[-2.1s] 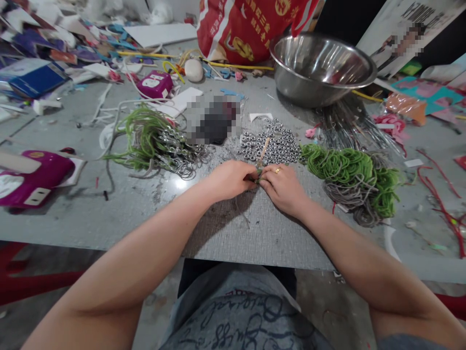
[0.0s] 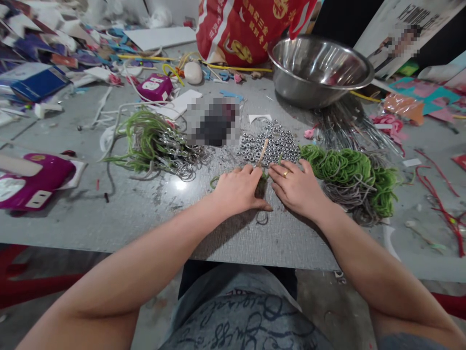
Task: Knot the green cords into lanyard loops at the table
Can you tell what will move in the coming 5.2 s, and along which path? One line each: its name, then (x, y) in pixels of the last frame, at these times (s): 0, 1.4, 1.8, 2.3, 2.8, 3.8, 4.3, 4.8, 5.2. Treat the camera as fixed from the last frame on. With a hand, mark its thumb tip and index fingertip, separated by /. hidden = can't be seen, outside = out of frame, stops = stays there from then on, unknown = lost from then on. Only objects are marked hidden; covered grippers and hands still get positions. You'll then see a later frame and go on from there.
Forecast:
left hand: (271, 208)/(256, 180) (263, 175)/(260, 184) (258, 176)/(257, 181) (257, 172)/(256, 181) (255, 181)/(259, 184) (252, 180)/(255, 185) (253, 179)/(254, 184) (253, 177)/(254, 181) (250, 177)/(252, 181)
right hand: (274, 182)/(267, 173) (266, 177)/(265, 184) (265, 174)/(265, 176) (258, 188)/(259, 186) (258, 188)/(258, 187) (258, 188)/(256, 187) (258, 191)/(255, 186) (258, 189)/(255, 189) (260, 190)/(255, 190)

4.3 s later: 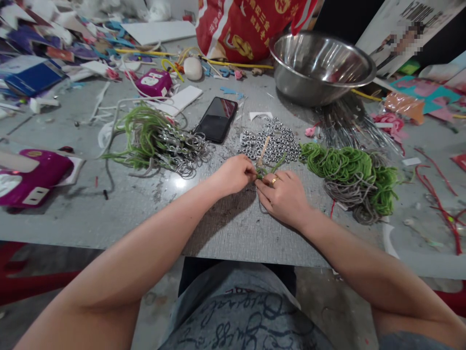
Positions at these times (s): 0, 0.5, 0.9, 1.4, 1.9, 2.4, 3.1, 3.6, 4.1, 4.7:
left hand: (253, 177)/(255, 182) (253, 175)/(254, 179) (250, 175)/(253, 179) (252, 174)/(252, 180) (246, 175)/(254, 172) (250, 174)/(253, 176) (252, 180)/(257, 183) (252, 183)/(255, 176) (251, 181)/(258, 182) (251, 177)/(256, 181)
right hand: (258, 188)/(256, 184) (259, 187)/(256, 187) (261, 188)/(255, 188) (260, 187)/(257, 187) (258, 182)/(257, 178) (260, 184)/(258, 181) (262, 185)/(260, 181) (263, 184)/(260, 181) (263, 185)/(260, 181) (263, 180)/(257, 180)

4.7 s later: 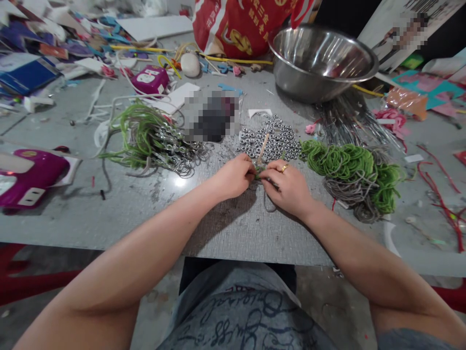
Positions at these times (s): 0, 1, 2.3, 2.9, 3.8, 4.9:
left hand: (250, 176)/(255, 180) (249, 175)/(254, 177) (243, 171)/(254, 170) (242, 170)/(253, 169) (254, 179)/(259, 162) (250, 173)/(249, 158)
right hand: (263, 179)/(256, 178) (263, 188)/(256, 184) (254, 203)/(254, 192) (247, 206)/(252, 191) (263, 184)/(257, 170) (271, 179)/(273, 165)

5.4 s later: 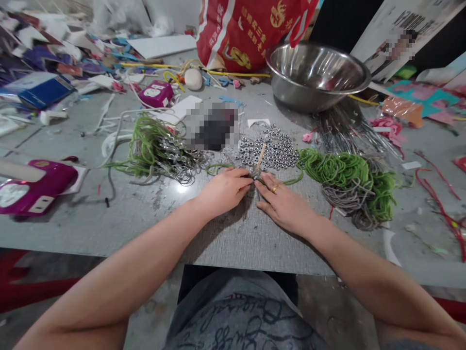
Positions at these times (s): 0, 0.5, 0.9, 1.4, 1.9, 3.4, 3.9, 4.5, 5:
left hand: (249, 185)/(252, 187) (242, 213)/(245, 210) (245, 193)/(248, 193) (245, 177)/(246, 181) (246, 177)/(245, 178) (245, 182)/(253, 182) (241, 184)/(252, 180) (239, 177)/(245, 174) (238, 178)/(248, 178)
right hand: (256, 203)/(253, 183) (264, 217)/(254, 204) (266, 200)/(259, 197) (265, 178)/(262, 184) (269, 179)/(268, 184) (270, 183)/(268, 181) (276, 184)/(270, 184) (279, 175)/(274, 176) (260, 161)/(256, 161)

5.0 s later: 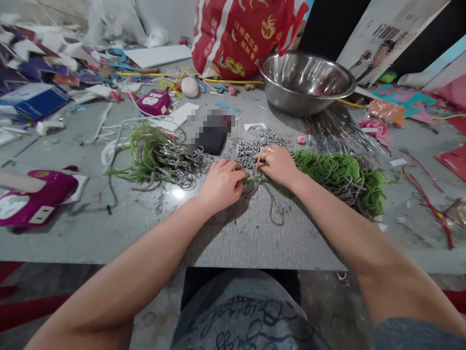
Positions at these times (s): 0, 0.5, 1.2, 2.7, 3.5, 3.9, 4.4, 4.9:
green and grey cord lanyard: (257, 180) (258, 180) (259, 182) (262, 183) (271, 183) (267, 181) (262, 181) (262, 180)
left hand: (238, 180)/(247, 180) (240, 182)/(249, 181) (248, 192)/(257, 190) (250, 188)/(244, 192) (275, 206)/(268, 187) (262, 189)/(258, 195) (261, 185)/(253, 195) (260, 184)/(255, 192)
right hand: (258, 163)/(254, 163) (263, 157)/(261, 162) (259, 188)/(263, 192) (285, 181)/(284, 180) (274, 176)/(278, 182) (282, 168)/(283, 170) (263, 189)/(254, 185) (264, 186)/(259, 188)

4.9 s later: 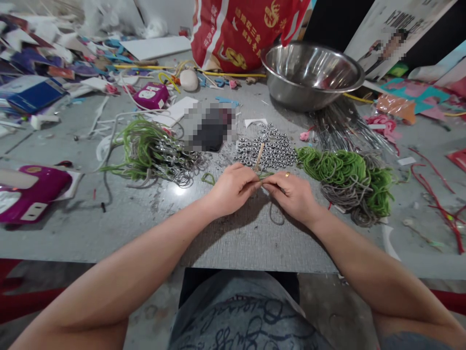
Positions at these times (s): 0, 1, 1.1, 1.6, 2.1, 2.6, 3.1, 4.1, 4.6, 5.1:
green and grey cord lanyard: (261, 179) (260, 179) (260, 179) (259, 179) (258, 179) (257, 181) (251, 182) (238, 183) (234, 183) (239, 180)
left hand: (259, 183)/(254, 191) (250, 189)/(252, 189) (250, 188)/(251, 188) (252, 186)/(253, 187) (254, 185)/(251, 188) (254, 186)/(252, 190) (232, 183)/(229, 186) (207, 185)/(212, 184) (207, 177)/(208, 182) (235, 166)/(239, 159)
right hand: (264, 185)/(258, 187) (267, 185)/(265, 186) (267, 185)/(265, 187) (263, 186)/(261, 187) (261, 186)/(259, 187) (260, 188)/(256, 184) (261, 188)/(257, 185) (257, 197)/(252, 183) (244, 226)/(236, 196) (247, 218)/(240, 198)

